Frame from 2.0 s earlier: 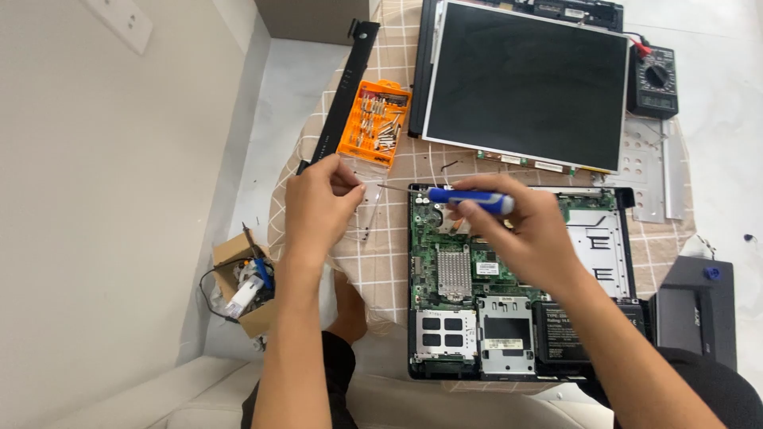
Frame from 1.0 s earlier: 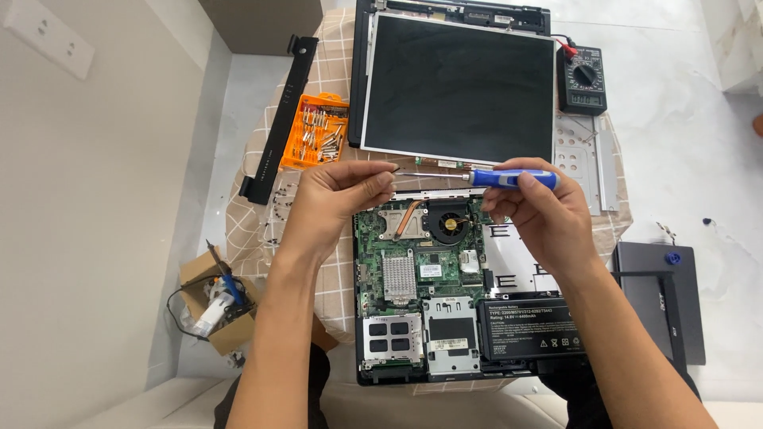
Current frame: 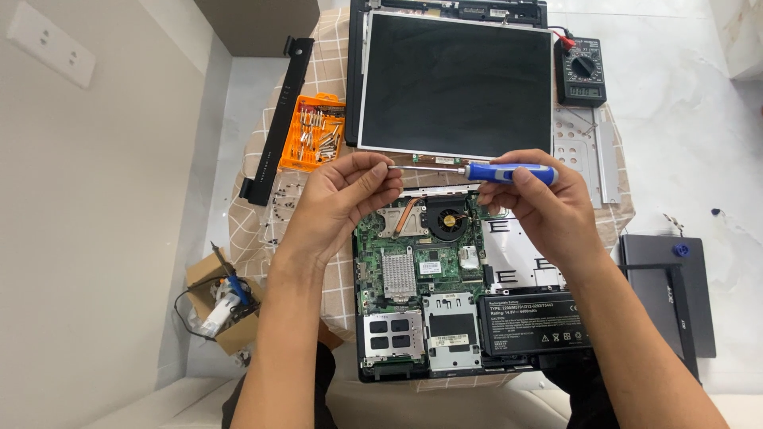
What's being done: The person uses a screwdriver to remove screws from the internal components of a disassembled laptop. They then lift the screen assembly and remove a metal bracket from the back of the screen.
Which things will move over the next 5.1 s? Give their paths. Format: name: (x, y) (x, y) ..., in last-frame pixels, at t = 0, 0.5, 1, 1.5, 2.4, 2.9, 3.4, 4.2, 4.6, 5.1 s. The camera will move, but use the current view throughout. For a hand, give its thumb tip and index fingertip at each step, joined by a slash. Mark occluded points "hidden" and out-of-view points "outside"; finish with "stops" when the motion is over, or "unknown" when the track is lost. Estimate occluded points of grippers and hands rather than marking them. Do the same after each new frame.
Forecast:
blue and grey screwdriver: (486, 173) (486, 180) (483, 183) (399, 166) (391, 165) (395, 149) (363, 131) (342, 181) (339, 179) (347, 174)
left hand: (386, 167)/(391, 163) (393, 175)/(393, 169) (391, 191)/(374, 133) (396, 200)/(397, 183) (392, 199)/(392, 187) (390, 200)/(379, 151) (309, 173)/(308, 168) (269, 170)/(273, 169) (281, 189)/(283, 180) (308, 196)/(311, 187)
right hand: (520, 172)/(495, 161) (506, 183)/(488, 169) (504, 182)/(490, 174) (382, 178)/(392, 170) (377, 177)/(382, 165) (377, 156)/(393, 156) (360, 116)/(367, 120) (343, 182)/(337, 172) (342, 180)/(336, 170) (351, 175)/(345, 165)

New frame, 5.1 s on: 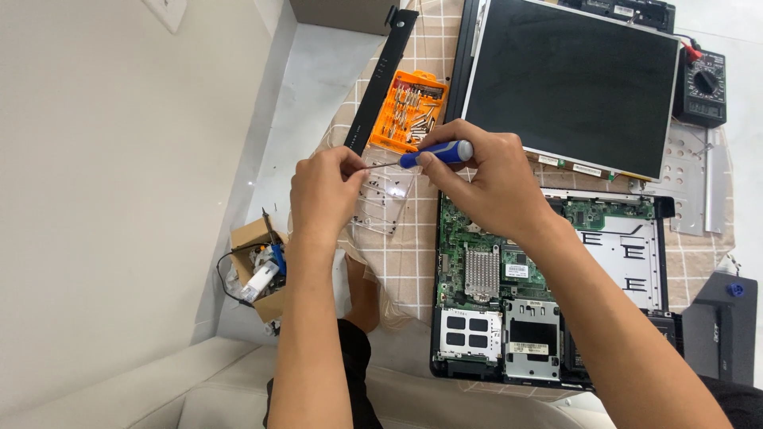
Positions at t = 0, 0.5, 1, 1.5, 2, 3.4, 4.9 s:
blue and grey screwdriver: (421, 157) (451, 146) (417, 173) (423, 169) (452, 165) (538, 154) (472, 173)
left hand: (362, 174)/(366, 166) (351, 162)/(353, 143) (349, 170)/(349, 161) (359, 174)/(362, 168) (381, 168)/(386, 153) (411, 152)/(415, 142) (468, 199)/(477, 171)
right hand: (426, 159)/(419, 147) (466, 145)/(456, 135) (418, 177)/(412, 161) (426, 171)/(421, 152) (462, 170)/(454, 155) (576, 151)/(548, 137) (456, 186)/(460, 172)

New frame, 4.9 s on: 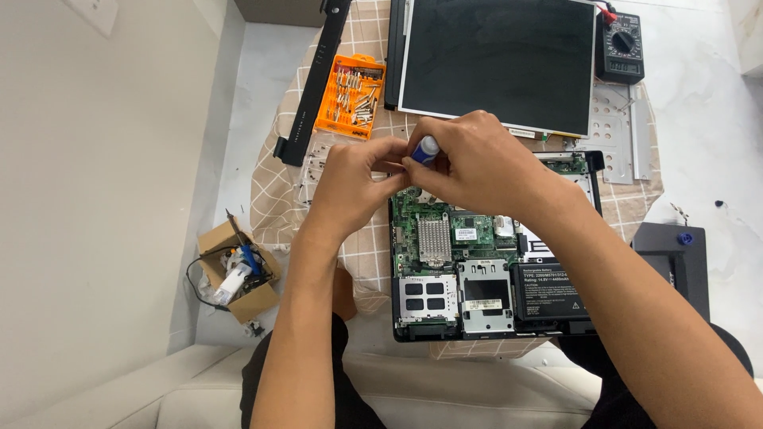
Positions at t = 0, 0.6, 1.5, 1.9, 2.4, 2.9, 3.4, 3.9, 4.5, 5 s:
blue and grey screwdriver: (421, 154) (421, 152) (530, 152) (538, 187) (534, 198) (502, 224) (468, 228) (421, 223) (480, 202) (495, 203)
left hand: (421, 180)/(426, 152) (420, 179)/(423, 153) (445, 160)/(437, 141) (388, 155)/(395, 152) (383, 135)/(397, 136) (414, 141)/(416, 147) (414, 170)/(416, 179) (400, 239)/(410, 221) (400, 235)/(405, 229) (389, 245)/(389, 239)
right hand: (406, 168)/(410, 154) (404, 166)/(409, 154) (517, 149)/(527, 150) (549, 181)/(556, 177) (522, 192)/(535, 191) (492, 230)/(496, 223) (460, 237)/(463, 224) (411, 232)/(419, 219) (490, 191)/(498, 183) (517, 185)/(514, 180)

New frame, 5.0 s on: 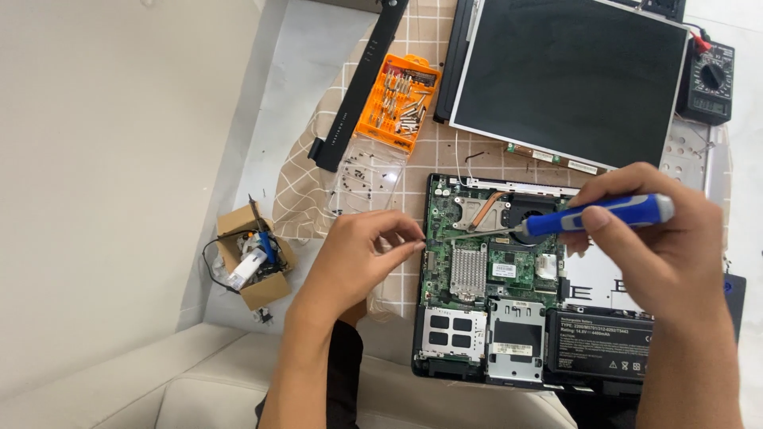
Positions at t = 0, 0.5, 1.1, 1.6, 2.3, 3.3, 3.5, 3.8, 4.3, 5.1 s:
blue and grey screwdriver: (552, 224) (501, 245) (512, 236) (542, 211) (452, 193) (443, 181) (459, 174) (490, 163) (509, 162) (548, 137)
left hand: (423, 251)/(424, 244) (409, 220)/(408, 222) (430, 262)/(437, 235) (345, 166)/(343, 167) (353, 172)/(354, 169) (351, 148)/(370, 152) (366, 142)/(380, 140) (383, 141)/(387, 126) (394, 142)/(401, 121) (413, 152)/(417, 131)
right hand: (583, 209)/(579, 202) (500, 247)/(500, 240) (521, 234)/(525, 222) (564, 207)/(564, 196) (458, 214)/(456, 187) (453, 201)/(450, 171) (472, 195)/(468, 167) (506, 185)/(505, 157) (532, 185)/(531, 152) (585, 126)/(567, 128)

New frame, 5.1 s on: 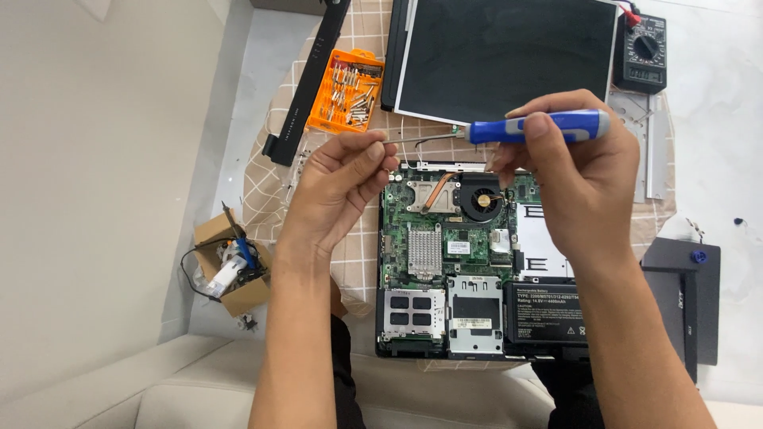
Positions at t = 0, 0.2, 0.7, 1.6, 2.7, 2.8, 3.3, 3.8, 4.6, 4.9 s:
blue and grey screwdriver: (498, 131) (496, 124) (430, 133) (420, 139) (419, 141) (420, 142) (433, 154) (408, 203) (403, 204) (409, 201)
left hand: (378, 155)/(380, 135) (380, 163)/(370, 95) (427, 161)/(425, 135) (415, 167)/(417, 153) (417, 167)/(416, 156) (413, 169)/(418, 155) (430, 192)/(432, 167) (406, 232)/(402, 224) (401, 228)/(401, 218) (411, 230)/(404, 218)
right hand: (529, 118)/(516, 121) (532, 107)/(521, 111) (409, 127)/(435, 130) (394, 144)/(421, 139) (395, 146)/(425, 143) (394, 145)/(424, 141) (404, 159)/(435, 162) (386, 208)/(405, 201) stops

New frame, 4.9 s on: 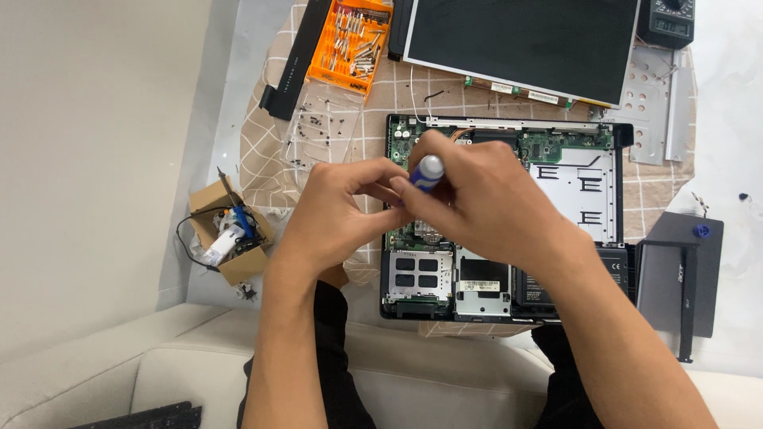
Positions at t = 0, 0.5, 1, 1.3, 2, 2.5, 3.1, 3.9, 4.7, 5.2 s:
blue and grey screwdriver: (422, 180) (519, 143) (592, 131) (609, 118) (588, 109) (655, 95) (574, 136) (417, 177) (397, 197) (393, 202)
left hand: (423, 211)/(416, 198) (428, 201)/(427, 190) (456, 178)/(446, 163) (469, 148)/(451, 129) (451, 131)/(428, 116) (372, 114)/(360, 104) (314, 156)/(305, 145) (299, 156)/(294, 144) (310, 187)/(305, 184) (302, 193)/(310, 191)
right hand: (397, 185)/(419, 180) (538, 98)/(550, 117) (652, 86)/(641, 104) (678, 86)/(655, 98) (657, 83)/(634, 96) (743, 66)/(695, 81) (625, 117)/(608, 122) (429, 201)/(421, 167) (408, 208)/(401, 186) (405, 208)/(398, 191)

